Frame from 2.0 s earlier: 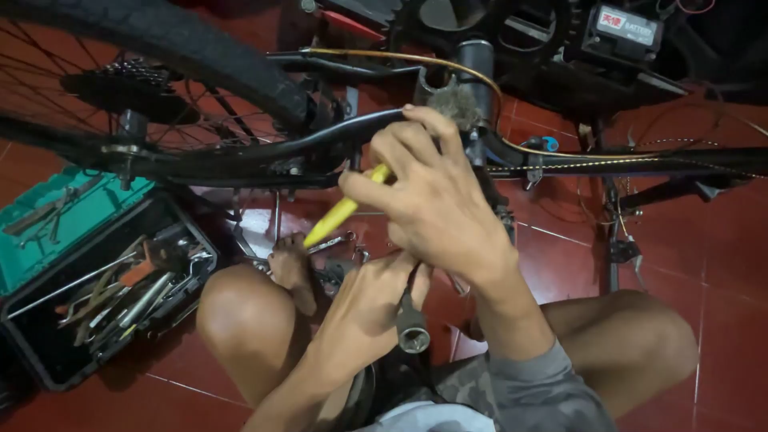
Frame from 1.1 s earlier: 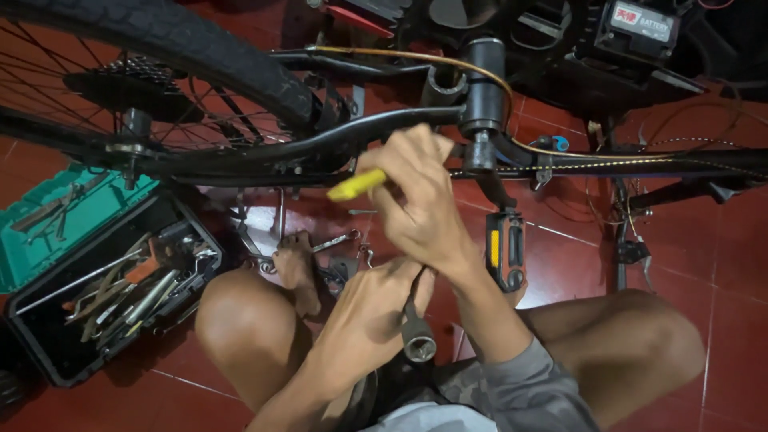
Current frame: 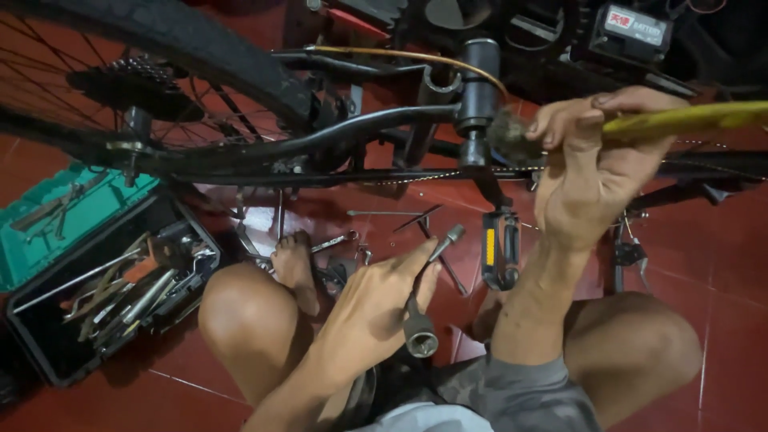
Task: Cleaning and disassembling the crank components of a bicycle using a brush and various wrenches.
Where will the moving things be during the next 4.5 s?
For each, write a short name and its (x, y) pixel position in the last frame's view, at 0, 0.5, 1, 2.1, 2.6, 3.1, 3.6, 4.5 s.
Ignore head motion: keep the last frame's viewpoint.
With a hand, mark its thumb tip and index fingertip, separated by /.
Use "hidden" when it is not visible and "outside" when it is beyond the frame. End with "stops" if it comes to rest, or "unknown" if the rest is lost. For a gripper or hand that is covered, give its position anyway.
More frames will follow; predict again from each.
yellow-handled paint brush: (618, 128) (578, 128) (530, 149) (585, 152) (579, 161) (588, 151) (600, 122) (394, 163)
left hand: (434, 270)/(438, 253) (436, 276)/(438, 251) (434, 273)/(437, 253) (434, 271)/(438, 243) (442, 275)/(446, 247) (440, 273)/(442, 246) (440, 277)/(442, 252) (437, 280)/(426, 293)
right hand: (582, 107)/(616, 107) (538, 118)/(550, 115) (513, 148)/(519, 140) (588, 145)/(585, 142) (569, 153)/(578, 150) (594, 149)/(604, 149) (550, 106)/(587, 104) (422, 146)/(376, 139)

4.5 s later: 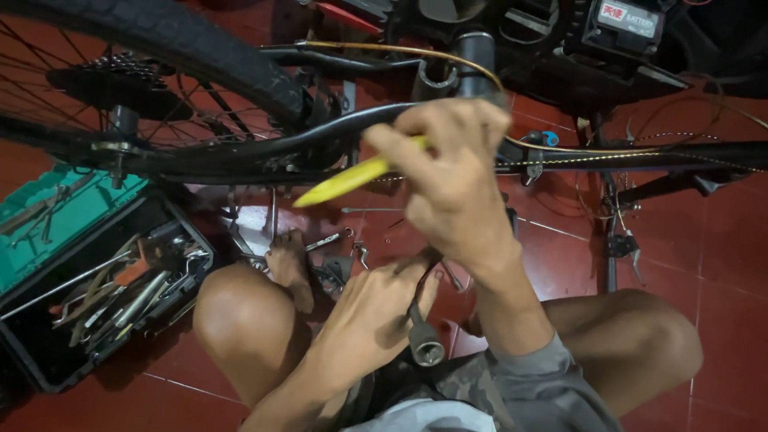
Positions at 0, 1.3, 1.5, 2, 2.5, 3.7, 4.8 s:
yellow-handled paint brush: (390, 160) (583, 142) (580, 143) (527, 137) (569, 134) (597, 149) (376, 172)
left hand: (435, 277)/(423, 290) (433, 278)/(438, 251) (435, 276)/(438, 246) (436, 275)/(438, 246) (432, 274)/(438, 237) (437, 279)/(442, 248) (433, 282)/(429, 272)
right hand: (418, 142)/(371, 136) (534, 132)/(546, 131) (565, 139)/(573, 138) (507, 145)/(514, 139) (542, 138)/(547, 136) (555, 148)/(570, 136) (410, 161)/(370, 163)

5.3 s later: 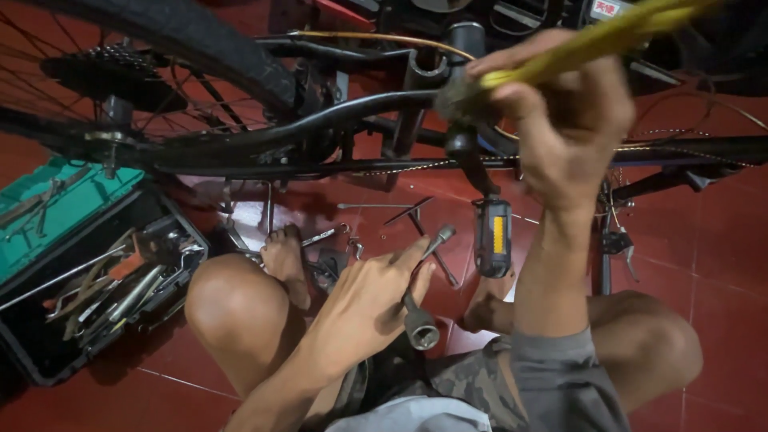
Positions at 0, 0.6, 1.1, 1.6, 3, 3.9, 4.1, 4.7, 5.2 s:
yellow-handled paint brush: (558, 58) (576, 75) (615, 126) (526, 133) (411, 68) (572, 60) (621, 100) (564, 138) (522, 235)
Y-shaped socket wrench: (409, 298) (407, 299) (408, 301) (409, 301) (413, 299) (410, 306) (405, 306) (404, 304) (371, 284)
left hand: (429, 270)/(429, 246) (426, 272)/(425, 250) (427, 275)/(427, 243) (428, 274)/(429, 242) (431, 271)/(431, 249) (427, 281)/(435, 250) (425, 280)/(426, 255) (425, 277)/(426, 251) (391, 257)/(399, 225)
right hand: (500, 71)/(515, 53) (536, 76)/(552, 64) (589, 116)/(626, 115) (483, 137)/(505, 126) (362, 137)/(389, 121) (497, 71)/(533, 55) (557, 90)/(608, 85) (524, 127)/(556, 127) (493, 194)/(495, 202)

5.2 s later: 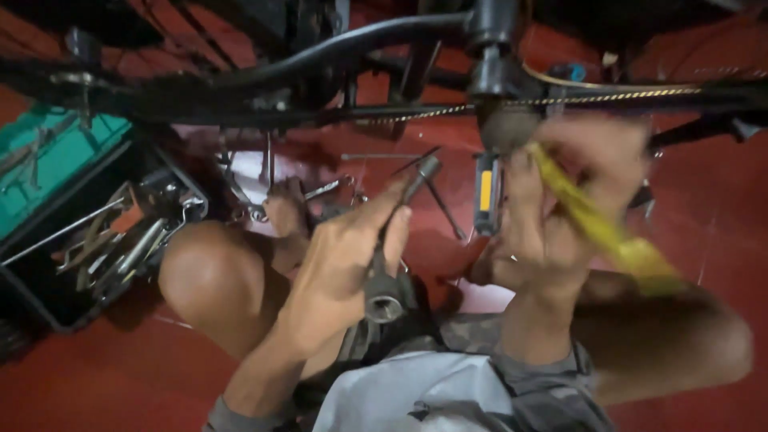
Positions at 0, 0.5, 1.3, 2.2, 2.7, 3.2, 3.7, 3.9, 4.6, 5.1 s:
yellow-handled paint brush: (570, 198) (392, 212) hidden (397, 228) stops
Y-shaped socket wrench: (380, 246) (368, 228) (375, 248) (464, 216) (467, 215) (500, 249) (549, 210) (520, 225) (478, 208) (482, 211)
left hand: (403, 217)/(412, 180) (380, 213)/(372, 175) (408, 207)/(413, 149) (484, 182)/(477, 124) (494, 186)/(456, 106) (522, 276)/(513, 270) (470, 252)/(513, 223) (475, 301)/(490, 188) (486, 243)/(456, 146) (497, 235)/(469, 214)
right hand: (526, 144)/(527, 154) (385, 221)/(389, 201) (410, 219)/(390, 247) (498, 228)/(486, 231) (504, 228)/(494, 225) (582, 230)/(556, 236) (551, 149)/(547, 186) (528, 168)/(512, 200) (488, 147)/(468, 193) (630, 173)/(576, 173)

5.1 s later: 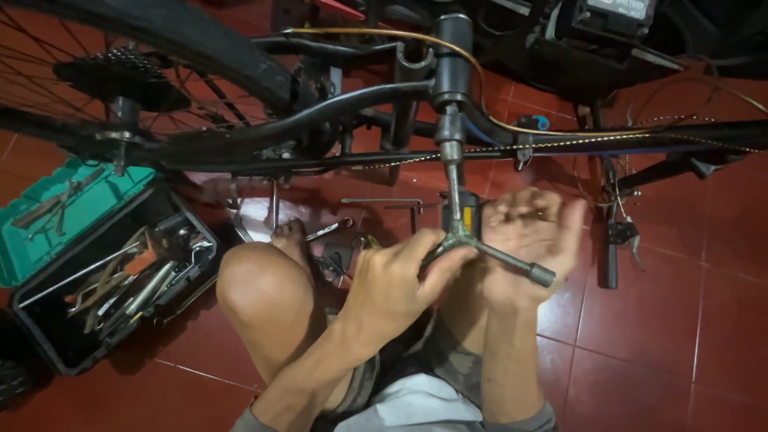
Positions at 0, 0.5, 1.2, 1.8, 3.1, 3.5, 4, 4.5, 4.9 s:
left hand: (471, 258)/(447, 241) (447, 249)/(448, 241) (458, 242)/(465, 231) (453, 236)/(445, 264) (413, 224)/(410, 216) (382, 207)/(394, 209) (406, 214)/(414, 207) (427, 194)/(441, 197) (491, 176)/(476, 198)
right hand: (584, 203)/(537, 204) outside/(731, 166) (682, 212)/(659, 184) (689, 219)/(630, 187) (461, 231)/(454, 209) (433, 237)/(419, 212) (436, 245)/(424, 223) (438, 252)/(451, 239) (457, 253)/(482, 212)

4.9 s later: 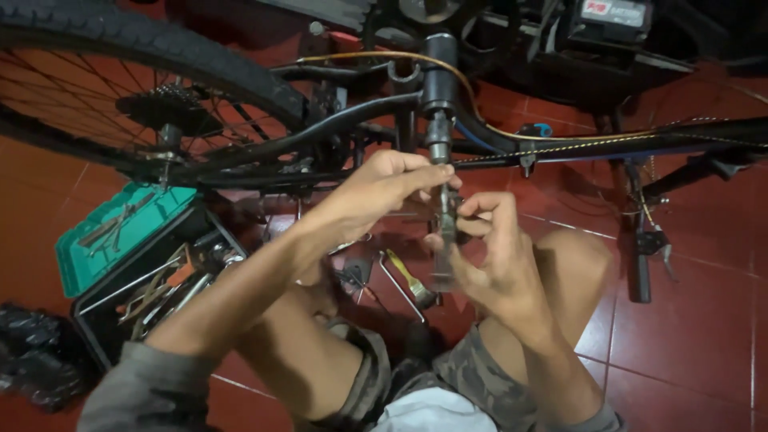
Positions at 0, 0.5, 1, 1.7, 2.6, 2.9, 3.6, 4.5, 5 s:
Y-shaped socket wrench: (445, 230) (436, 229) (430, 229) (423, 231) (440, 229) (432, 230) (417, 230) (427, 236) (432, 231)
left hand: (462, 171)/(452, 193) (436, 162)/(441, 164) (417, 143)/(427, 161) (438, 156)/(431, 183) (435, 168)/(441, 191) (438, 164)/(437, 193) (435, 160)/(430, 188) (437, 136)/(436, 192) (425, 141)/(425, 178)
right hand: (442, 247)/(461, 208) (437, 209)/(421, 227) (431, 196)/(417, 200) (427, 192)/(416, 203) (439, 182)/(419, 187) (434, 182)/(421, 190) (424, 191)/(418, 187) (432, 189)/(429, 187) (438, 183)/(422, 176)

